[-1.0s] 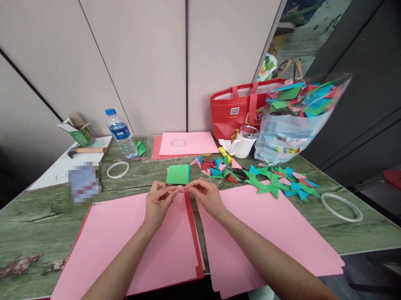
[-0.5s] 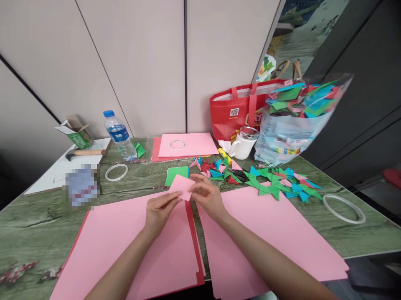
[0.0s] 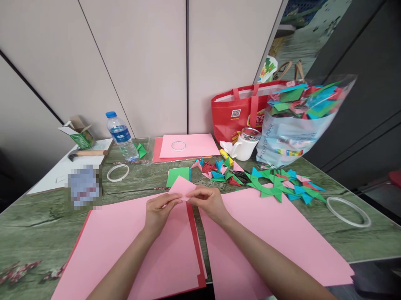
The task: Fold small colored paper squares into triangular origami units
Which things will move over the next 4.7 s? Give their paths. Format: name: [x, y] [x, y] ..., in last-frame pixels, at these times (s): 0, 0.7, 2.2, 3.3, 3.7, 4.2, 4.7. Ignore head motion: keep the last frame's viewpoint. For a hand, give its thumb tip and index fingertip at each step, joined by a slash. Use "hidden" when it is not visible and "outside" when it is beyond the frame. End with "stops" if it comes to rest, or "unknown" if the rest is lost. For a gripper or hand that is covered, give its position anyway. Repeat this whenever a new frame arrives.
small pink origami paper: [182, 188] [184, 186] [181, 190] [186, 195] [187, 196] [184, 195] [183, 195]
left hand: [180, 200]/[182, 198] [182, 198]/[179, 190] [183, 198]/[181, 194] [186, 202]/[185, 199] [188, 204]/[186, 200] [184, 199]/[183, 198] [182, 197]/[177, 186]
right hand: [187, 200]/[186, 197] [188, 195]/[196, 192] [186, 198]/[190, 187] [185, 201]/[186, 196] [186, 203]/[185, 196] [185, 202]/[183, 197] [186, 201]/[185, 194]

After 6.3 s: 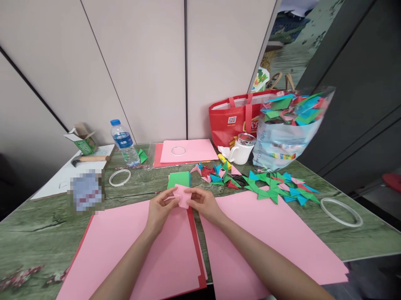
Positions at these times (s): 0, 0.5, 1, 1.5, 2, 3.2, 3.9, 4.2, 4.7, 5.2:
small pink origami paper: [182, 196] [185, 195] [186, 200] [184, 208] [184, 202] [184, 197] [184, 193] [184, 194] [184, 194] [182, 197]
left hand: [180, 198]/[178, 188] [179, 196]/[179, 193] [180, 199]/[182, 198] [183, 201]/[181, 207] [181, 198]/[180, 198] [179, 198]/[179, 198] [175, 195]/[178, 190] [181, 198]/[180, 189] [181, 200]/[176, 195] [182, 203]/[180, 193]
right hand: [188, 201]/[184, 192] [185, 206]/[184, 189] [187, 199]/[184, 196] [185, 199]/[189, 205] [187, 200]/[187, 191] [185, 202]/[187, 191] [188, 197]/[192, 191] [187, 200]/[190, 188] [187, 200]/[191, 192] [186, 202]/[185, 193]

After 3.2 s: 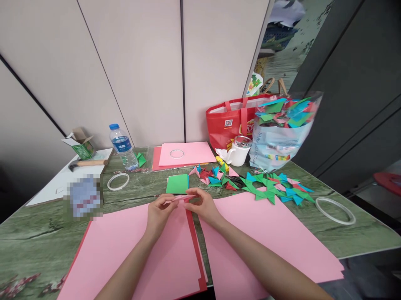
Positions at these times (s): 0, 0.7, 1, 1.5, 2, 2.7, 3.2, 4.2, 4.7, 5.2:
left hand: [178, 201]/[178, 201] [175, 198]/[177, 193] [180, 200]/[179, 192] [180, 202]/[175, 198] [181, 205]/[179, 196] [185, 205]/[188, 208] [186, 206]/[186, 210] [179, 202]/[180, 205] [182, 203]/[181, 203] [180, 201]/[179, 202]
right hand: [185, 205]/[186, 194] [187, 200]/[191, 194] [186, 203]/[190, 191] [187, 202]/[190, 194] [185, 204]/[184, 195] [185, 202]/[187, 202] [185, 201]/[185, 200] [184, 205]/[180, 202] [183, 206]/[182, 202] [185, 201]/[186, 205]

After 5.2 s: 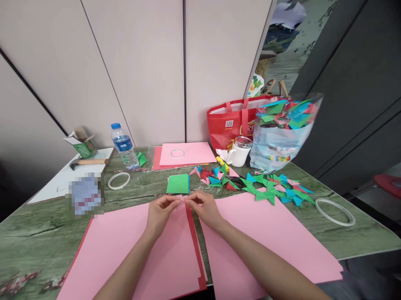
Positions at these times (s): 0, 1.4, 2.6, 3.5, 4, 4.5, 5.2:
small green paper square: [177, 184] [177, 184] [177, 184] [177, 184] [178, 186] [177, 188] [174, 199]
right hand: [186, 201]/[186, 204] [187, 199]/[189, 204] [192, 194]/[190, 193] [191, 203]/[180, 196] [194, 195]/[186, 188] [199, 191]/[192, 183] [185, 207]/[179, 209]

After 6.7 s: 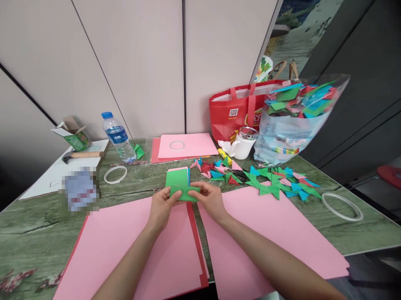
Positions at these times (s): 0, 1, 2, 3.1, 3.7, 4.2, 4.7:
right hand: [190, 191]/[190, 187] [190, 192]/[190, 188] [191, 192]/[190, 188] [192, 190]/[191, 190] [192, 191]/[191, 191] [187, 202]/[189, 188] [190, 202]/[188, 194]

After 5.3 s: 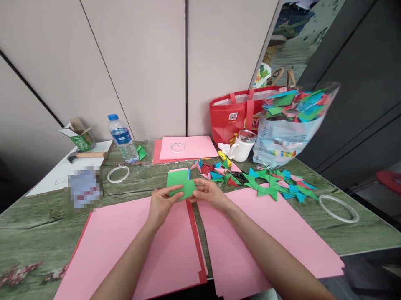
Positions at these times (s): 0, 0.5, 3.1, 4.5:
small green paper square: [184, 190] [185, 191] [189, 181] [186, 187]

